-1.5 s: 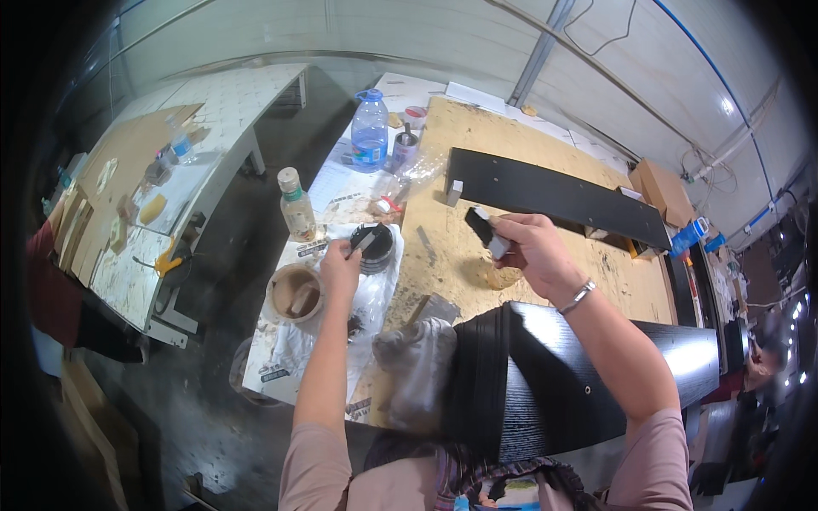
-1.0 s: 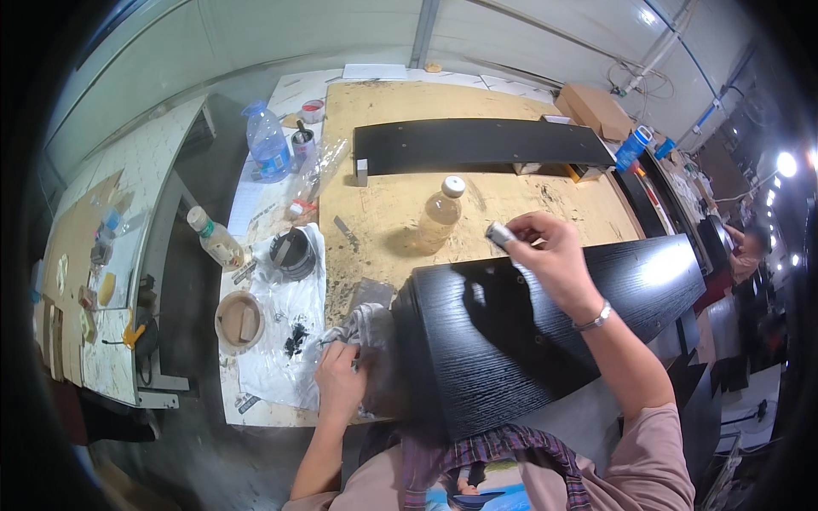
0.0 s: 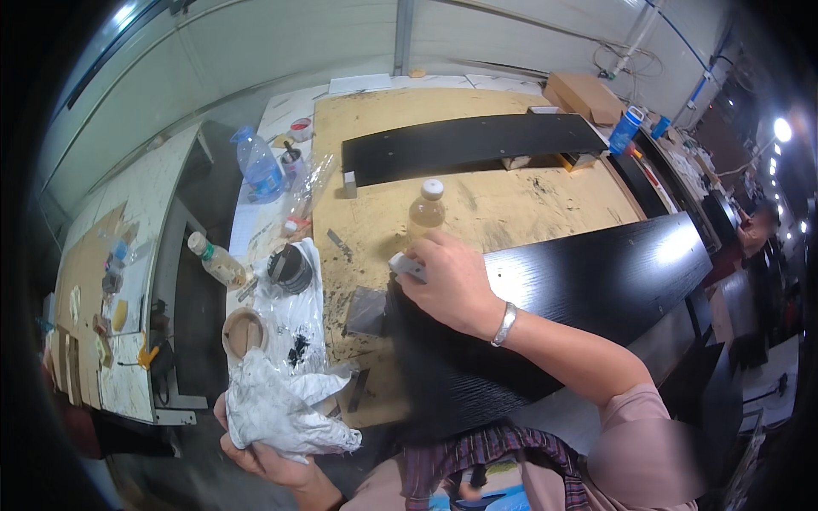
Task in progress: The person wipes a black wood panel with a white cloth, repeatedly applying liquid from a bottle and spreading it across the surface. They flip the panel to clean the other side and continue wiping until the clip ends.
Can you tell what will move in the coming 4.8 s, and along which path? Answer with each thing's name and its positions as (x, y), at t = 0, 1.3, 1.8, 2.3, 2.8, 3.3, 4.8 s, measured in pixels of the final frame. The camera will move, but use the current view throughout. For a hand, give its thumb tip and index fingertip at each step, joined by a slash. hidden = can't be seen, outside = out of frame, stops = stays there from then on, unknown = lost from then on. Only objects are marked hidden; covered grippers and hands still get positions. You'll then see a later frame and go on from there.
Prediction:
small grey sanding block: (406, 266) (638, 216) (672, 211) (676, 211) (678, 213) (686, 229) (709, 274)
stained white cloth: (289, 409) (285, 341) (662, 234) (634, 236) (626, 239) (624, 238) (615, 238)
left hand: (252, 436)/(242, 415) (249, 398)/(197, 355) (611, 240)/(611, 228) (589, 257)/(588, 240) (584, 258)/(582, 236) (583, 254)/(579, 231) (588, 246)/(567, 220)
right hand: (411, 270)/(418, 258) (638, 217)/(641, 221) (672, 210)/(672, 212) (678, 211)/(677, 212) (679, 214)/(678, 213) (687, 230)/(683, 226) (708, 276)/(709, 270)

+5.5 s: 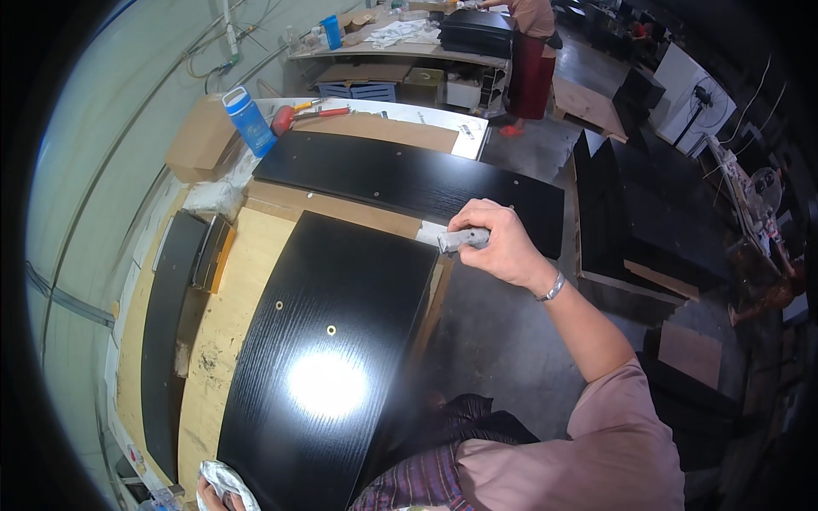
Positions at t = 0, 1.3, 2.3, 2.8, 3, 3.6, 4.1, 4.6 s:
small grey sanding block: (463, 239) (466, 244) (460, 251) (403, 384) (438, 283) (371, 477) outside outside
stained white cloth: (227, 487) (225, 487) (225, 487) (226, 489) (231, 497) outside outside outside
black wood panel: (322, 390) (322, 390) (322, 390) (322, 390) (324, 385) (319, 403) (299, 473) (294, 504)
left hand: (234, 492)/(207, 477) (217, 492)/(202, 479) (228, 494)/(202, 480) (225, 492)/(204, 476) (227, 492)/(206, 475) (235, 506)/(219, 490) outside outside
right hand: (464, 246)/(454, 233) (468, 251)/(458, 239) (452, 256)/(455, 238) (407, 374)/(402, 359) (432, 299)/(431, 278) (374, 478)/(357, 470) outside outside

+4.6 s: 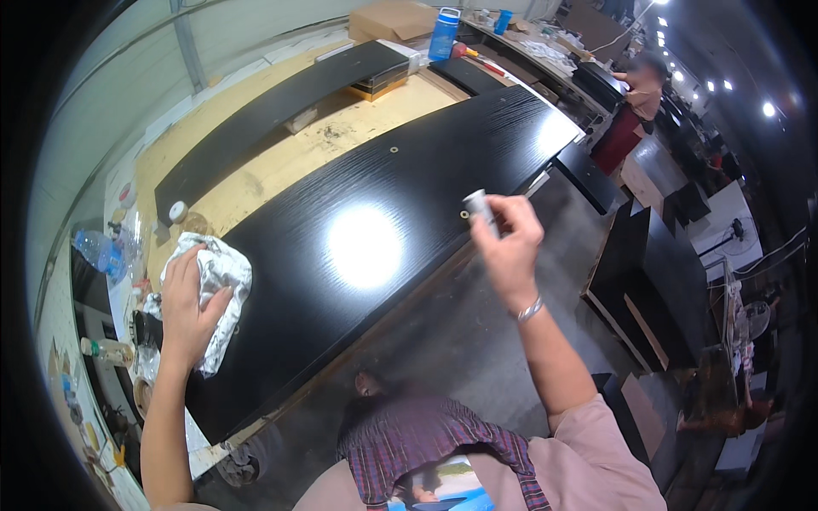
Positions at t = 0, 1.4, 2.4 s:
small grey sanding block: (482, 212) (247, 443) (267, 419)
stained white cloth: (211, 294) (232, 276) (227, 280)
black wood panel: (371, 249) (312, 281) (312, 281)
left hand: (225, 290)/(206, 248) (256, 270)/(234, 235) (254, 273)/(231, 241)
right hand: (482, 217)/(488, 204) (253, 445)/(242, 434) (285, 424)/(259, 414)

